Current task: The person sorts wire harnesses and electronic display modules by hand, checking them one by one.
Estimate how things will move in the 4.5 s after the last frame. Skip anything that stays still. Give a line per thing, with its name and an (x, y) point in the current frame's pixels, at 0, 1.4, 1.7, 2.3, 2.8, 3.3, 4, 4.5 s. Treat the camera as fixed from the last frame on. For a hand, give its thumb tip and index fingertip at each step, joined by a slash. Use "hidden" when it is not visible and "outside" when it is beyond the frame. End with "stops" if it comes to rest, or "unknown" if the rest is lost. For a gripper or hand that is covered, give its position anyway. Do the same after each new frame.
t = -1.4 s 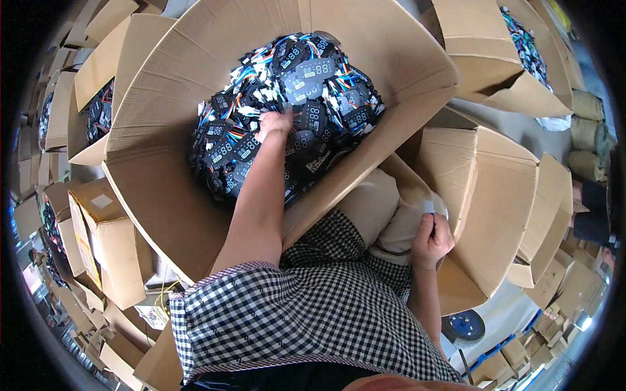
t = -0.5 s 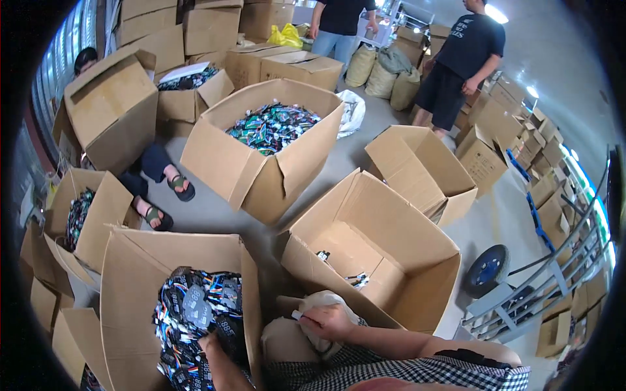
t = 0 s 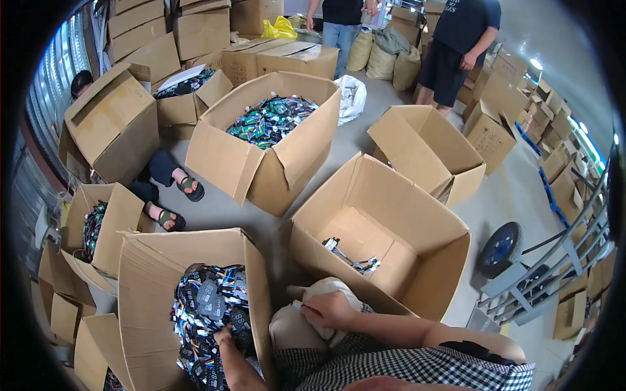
left hand: (231, 324)/(221, 332) (231, 320)/(227, 320) (223, 325)/(220, 323) (225, 324)/(219, 326) (224, 324)/(219, 327) (224, 324)/(219, 328) (226, 325)/(219, 326) (228, 321)/(222, 322)

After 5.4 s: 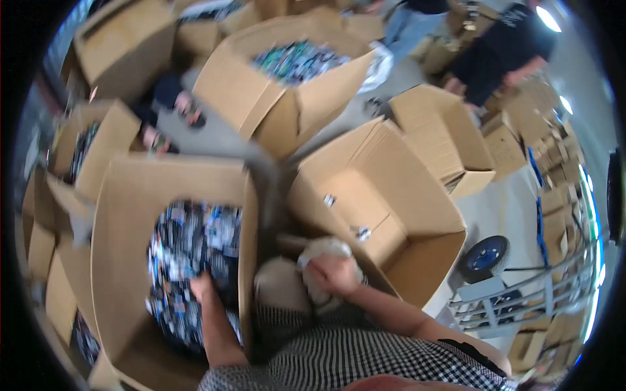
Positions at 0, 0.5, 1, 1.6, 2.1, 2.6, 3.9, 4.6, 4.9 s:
white test connector with coloured wires: (303, 262) (320, 257) (316, 255) (313, 250) (439, 233) (395, 244) (366, 251) (378, 253) (369, 268)
large bunch of black display modules with wires: (201, 256) (214, 280) (195, 295) (162, 324) (295, 309) (301, 302) (287, 292) (285, 294) (287, 299)
left hand: (207, 266)/(201, 274) (211, 281)/(207, 277) (183, 295)/(178, 289) (148, 339)/(134, 315) (320, 320)/(328, 309) (308, 272)/(299, 248) (336, 276)/(336, 270) (335, 274)/(331, 266) (339, 276)/(337, 268)
right hand: (310, 270)/(312, 267) (323, 262)/(325, 262) (320, 261)/(322, 261) (317, 255)/(317, 256) (444, 239)/(435, 241) (401, 250)/(393, 257) (370, 256)/(361, 260) (384, 261)/(378, 269) (376, 273)/(369, 278)

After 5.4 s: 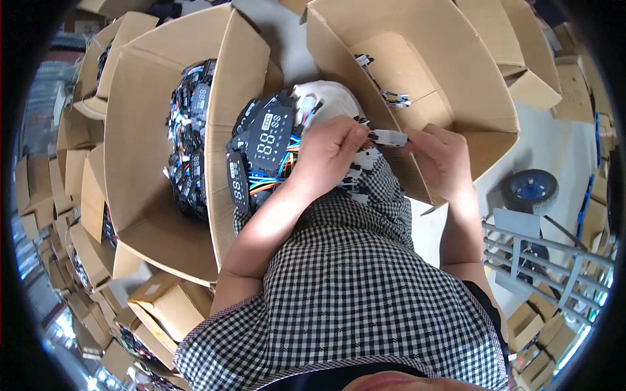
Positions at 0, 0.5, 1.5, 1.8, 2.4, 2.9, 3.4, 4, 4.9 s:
white test connector with coloured wires: (398, 140) (399, 163) (385, 152) (370, 171) (368, 190) (368, 167) (388, 122) (343, 138) (389, 119)
small bunch of display modules with white plugs: hidden hidden (249, 214) (263, 207) (257, 230) (253, 210) (240, 150) (233, 142) (224, 228)
left hand: (364, 130)/(361, 138) (378, 149)/(359, 153) (326, 183)/(328, 176) (326, 192)/(334, 174) (326, 230)/(316, 210) (257, 189)/(258, 173) (307, 126)/(310, 100) (324, 160)/(328, 136) (248, 218)/(244, 202)
right hand: (410, 148)/(405, 134) (409, 170)/(406, 165) (393, 160)/(390, 162) (378, 179)/(378, 175) (382, 193)/(376, 186) (374, 174)/(375, 171) (397, 130)/(389, 133) (355, 135)/(353, 130) (396, 124)/(392, 127)

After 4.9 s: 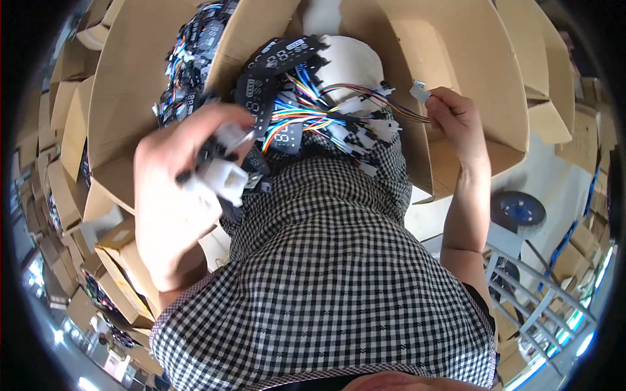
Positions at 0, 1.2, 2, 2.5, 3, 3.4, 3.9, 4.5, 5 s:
white test connector with coloured wires: (421, 93) (397, 138) (393, 149) (395, 148) (419, 120) (410, 105) (405, 97) (423, 68) (360, 97)
small bunch of display modules with white plugs: (215, 166) (269, 123) (189, 199) (236, 181) (135, 262) (183, 273) (211, 183) (263, 116) (277, 116)
left hand: (248, 158)/(248, 136) (362, 146)/(364, 126) (198, 158)/(188, 133) (274, 162)/(258, 109) (115, 252)/(108, 234) (163, 247)/(161, 249) (247, 165)/(241, 137) (318, 115)/(333, 93) (321, 123)/(331, 98)
right hand: (427, 100)/(420, 102) (408, 152)/(407, 146) (408, 156)/(406, 149) (407, 158)/(405, 150) (426, 123)/(421, 128) (416, 109)/(415, 119) (413, 108)/(406, 110) (426, 81)/(419, 81) (363, 102)/(355, 116)

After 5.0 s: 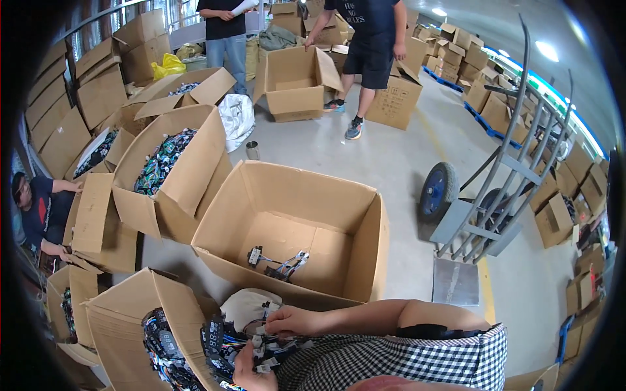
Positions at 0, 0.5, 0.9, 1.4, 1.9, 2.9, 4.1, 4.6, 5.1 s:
white test connector with coloured wires: (261, 329) (272, 345) (280, 323) (282, 326) (283, 268) (288, 320) (266, 271) (266, 302) (302, 311)
large bunch of black display modules with wires: (227, 342) (227, 342) (227, 342) (227, 342) (227, 342) (227, 342) (226, 349) (229, 359) (231, 364)
small bunch of display modules with white plugs: (240, 371) outside outside outside outside (279, 278) hidden (286, 285) (286, 285)
left hand: (259, 357)/(250, 344) (267, 376)/(260, 351) outside outside/(219, 382) outside (277, 283)/(274, 272) (265, 327)/(255, 317) (256, 330)/(253, 323) (295, 329)/(283, 324)
right hand: (264, 331)/(271, 338) (279, 344)/(285, 347) (285, 321)/(291, 327) (285, 319)/(291, 324) (287, 277)/(290, 286) (295, 318)/(302, 327) (272, 272)/(277, 282) (272, 302)/(275, 304) (303, 311)/(308, 312)

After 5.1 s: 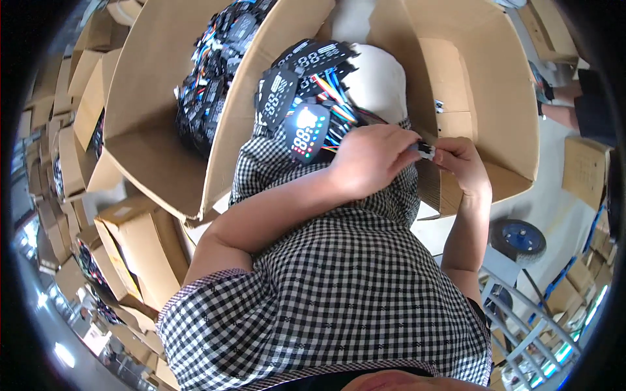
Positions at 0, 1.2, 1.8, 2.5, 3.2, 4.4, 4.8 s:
white test connector with coloured wires: (429, 152) (416, 142) (398, 168) (407, 142) (398, 146) (401, 158) (395, 167)
large bunch of black display modules with wires: (308, 103) (308, 89) stops
small bundle of wired display modules: hidden (298, 136) (298, 143) (257, 180) (280, 148) (287, 140) (283, 142)
left hand: (411, 157)/(412, 139) (373, 143)/(379, 129) (377, 167)/(381, 151) (292, 206)/(307, 157) (347, 169)/(364, 160) (368, 160)/(380, 147) (357, 163)/(386, 146)
right hand: (432, 154)/(429, 159) (422, 152)/(420, 151) (413, 176)/(412, 173) (414, 150)/(412, 150) (405, 159)/(402, 154) (407, 157)/(406, 168) (399, 176)/(401, 186)

